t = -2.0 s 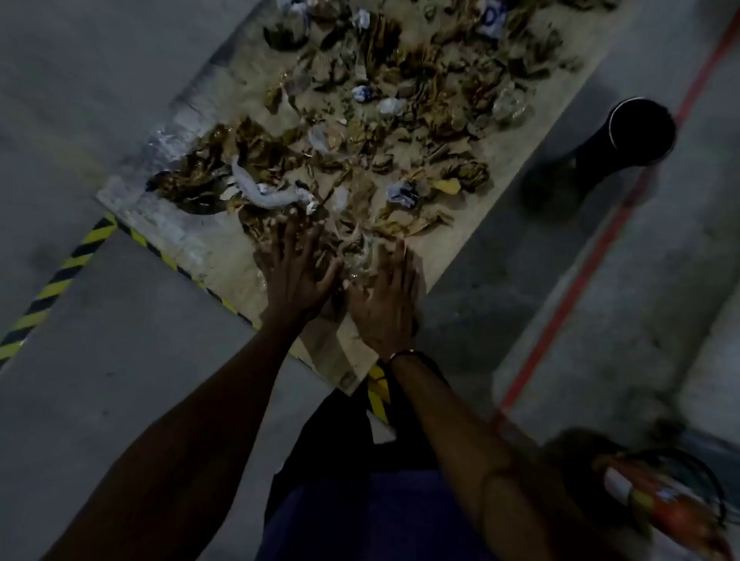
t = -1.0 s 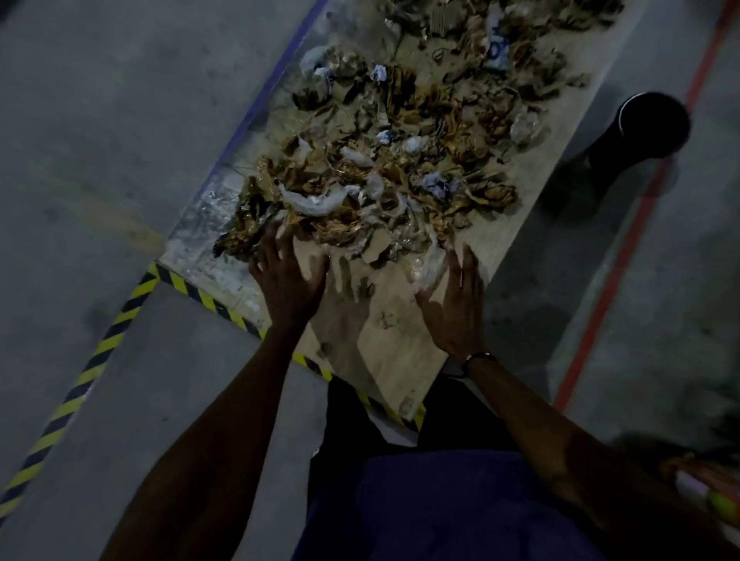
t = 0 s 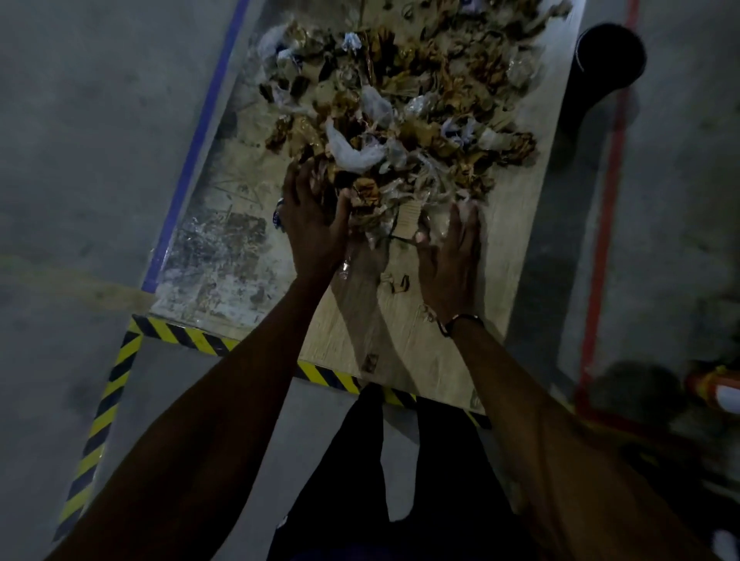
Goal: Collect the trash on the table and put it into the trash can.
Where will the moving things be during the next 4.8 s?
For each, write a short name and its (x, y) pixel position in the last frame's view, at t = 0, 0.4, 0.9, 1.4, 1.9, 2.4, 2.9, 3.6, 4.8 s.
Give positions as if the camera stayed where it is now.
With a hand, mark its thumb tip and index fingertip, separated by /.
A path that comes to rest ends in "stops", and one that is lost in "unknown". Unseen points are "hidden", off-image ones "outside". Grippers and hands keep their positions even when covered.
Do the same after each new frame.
pile of paper, cardboard and plastic scraps: (393, 121) (396, 131) (397, 123) (393, 123) (395, 115) (404, 104) (399, 104) (417, 100) (413, 102)
left hand: (341, 189)/(307, 167) (339, 276)/(349, 286) (350, 221)/(343, 215) (339, 191)/(298, 175) (370, 219)/(331, 198) (349, 197)/(318, 178) (327, 128)/(301, 115) (339, 58)/(338, 46) (318, 123)/(301, 108)
right hand: (426, 232)/(457, 205) (397, 314)/(393, 301) (422, 250)/(421, 236) (419, 216)/(462, 196) (426, 245)/(470, 225) (450, 196)/(494, 176) (438, 182)/(491, 153) (433, 181)/(485, 154) (433, 181)/(484, 154)

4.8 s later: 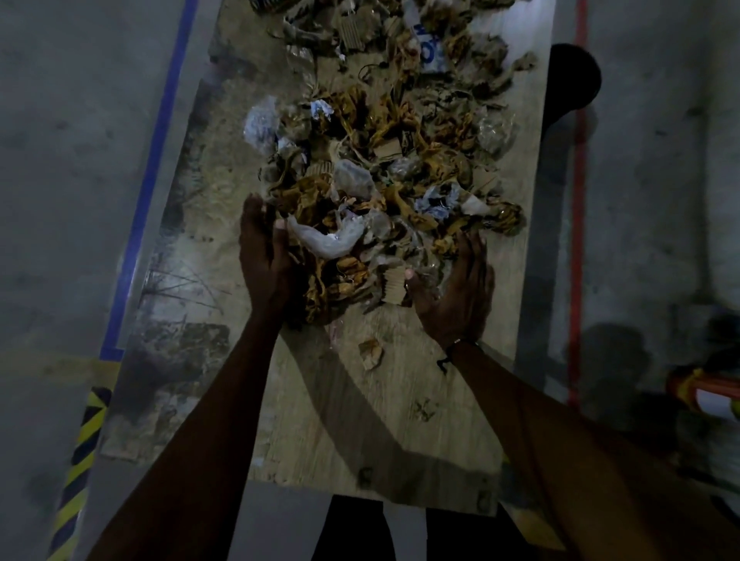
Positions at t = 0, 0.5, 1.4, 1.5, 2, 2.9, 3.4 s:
pile of paper, cardboard and plastic scraps: (382, 185) (392, 185) (409, 184) (405, 181) (402, 167) (430, 113) (435, 88)
left hand: (276, 221)/(255, 199) (315, 257)/(284, 237) (346, 274)/(306, 269) (346, 276)/(305, 270) (369, 293)/(332, 283) (426, 232)/(381, 233) (424, 170)/(392, 168)
right hand: (411, 268)/(464, 233) (412, 270)/(465, 233) (449, 218)/(469, 190) (431, 224)/(454, 191) (449, 236)/(464, 199) (467, 113)/(463, 92) (498, 71)/(487, 49)

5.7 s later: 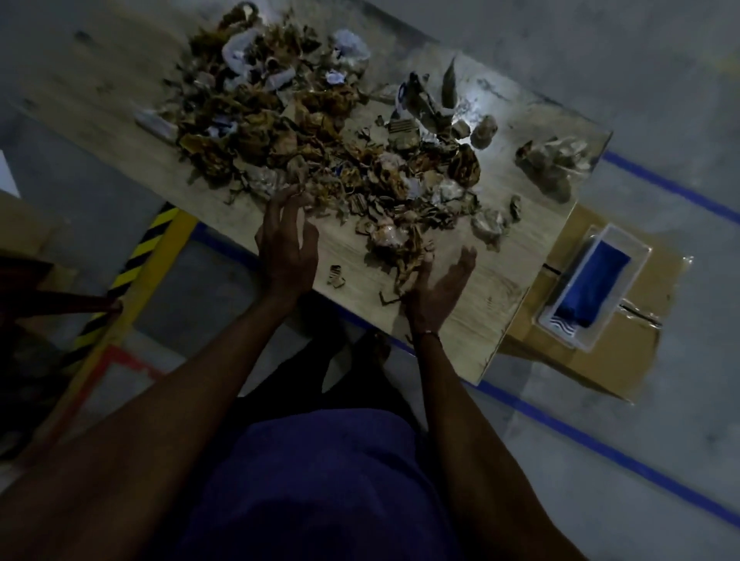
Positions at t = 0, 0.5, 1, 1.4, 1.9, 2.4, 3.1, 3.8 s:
pile of paper, cardboard and plastic scraps: (312, 133) (305, 132) (304, 135) (311, 130) (297, 119) (303, 116) (307, 124) (309, 124)
crumpled beige paper wad: (555, 157) (555, 157) (555, 157) (555, 157) (555, 157) (555, 157) (524, 155) (468, 145)
left hand: (307, 219)/(308, 202) (293, 233)/(296, 218) (338, 264)/(347, 268) (315, 219)/(323, 221) (334, 210)/(334, 198) (365, 222)/(383, 201) (403, 231)/(403, 212) (398, 185)/(397, 175)
right hand: (432, 254)/(466, 246) (356, 194)/(396, 180) (426, 243)/(441, 232) (447, 205)/(474, 203) (413, 193)/(426, 179) (478, 212)/(496, 197) (533, 151)/(536, 152) (512, 125)/(535, 117)

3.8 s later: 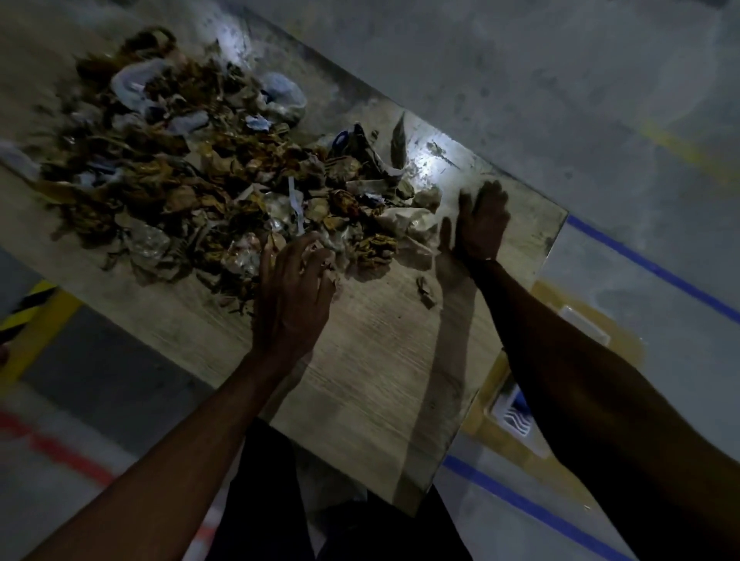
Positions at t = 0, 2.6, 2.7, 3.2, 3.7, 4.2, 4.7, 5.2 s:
pile of paper, cardboard and plastic scraps: (220, 179) (194, 175) (187, 167) (190, 167) (178, 161) (178, 156) (201, 175) (195, 168)
crumpled beige paper wad: (408, 224) (295, 187) (288, 179) (293, 185) (293, 185) (293, 186) (294, 189) (295, 192)
left hand: (321, 267)/(323, 253) (145, 102)/(152, 95) (131, 84)/(135, 76) (87, 143)/(87, 132) (83, 68)/(79, 51) (138, 31)/(151, 30) (216, 75)/(237, 73) (218, 74)/(238, 70)
right hand: (464, 197)/(489, 189) (265, 190)/(313, 193) (259, 182)/(302, 184) (248, 238)/(291, 249) (289, 208)/(332, 214) (299, 167)/(343, 187) (318, 101)/(343, 134) (299, 103)/(337, 136)

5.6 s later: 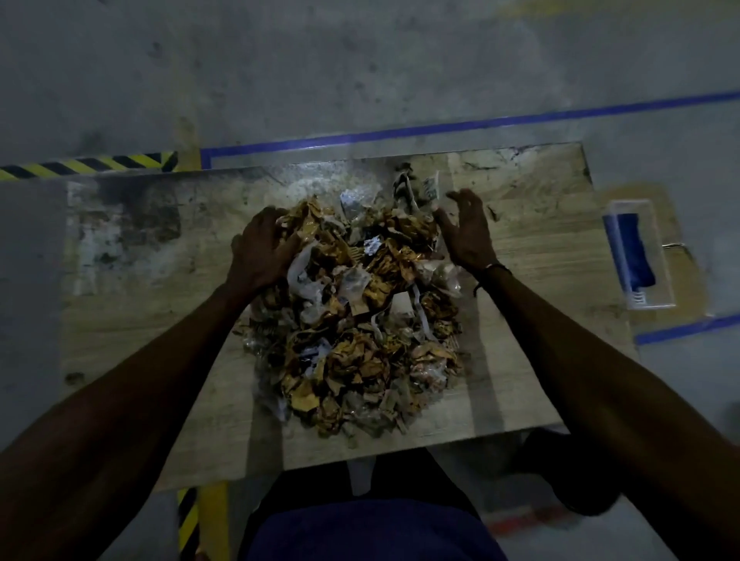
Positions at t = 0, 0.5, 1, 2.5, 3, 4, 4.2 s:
pile of paper, cardboard and plastic scraps: (358, 307) (359, 303) (354, 294) (355, 246) (341, 255) stops
handful of paper and cardboard scraps: (361, 379) (361, 379) (361, 379) (353, 354) (357, 376) (427, 321) (437, 283)
left hand: (301, 230)/(285, 218) (289, 244)/(276, 229) (254, 357)/(241, 345) (342, 371)/(336, 355) (328, 375)/(317, 357) (421, 327)/(413, 315) (424, 284)/(411, 269)
right hand: (436, 211)/(449, 200) (457, 237)/(463, 220) (483, 321)/(482, 309) (359, 374)/(363, 358) (375, 379)/(382, 355) (457, 336)/(453, 317) (485, 320)/(485, 293)

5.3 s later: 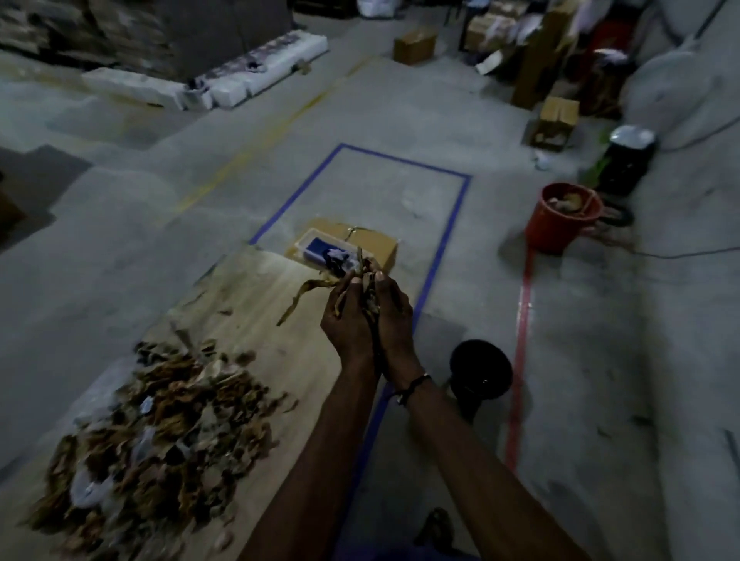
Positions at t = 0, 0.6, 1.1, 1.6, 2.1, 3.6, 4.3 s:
handful of paper and cardboard scraps: (362, 283) (528, 283) (525, 303) (499, 340) (486, 360) (529, 341) hidden
left hand: (357, 286)/(354, 276) (515, 287)/(513, 280) (525, 304)/(526, 298) (503, 334)/(501, 335) (486, 348)/(477, 357) (393, 337)/(392, 334) (236, 477)/(236, 474)
right hand: (375, 278)/(367, 269) (542, 277)/(531, 268) (538, 294)/(529, 301) (508, 333)/(500, 341) (497, 354)/(486, 359) (437, 306)/(421, 309) (275, 378)/(268, 377)

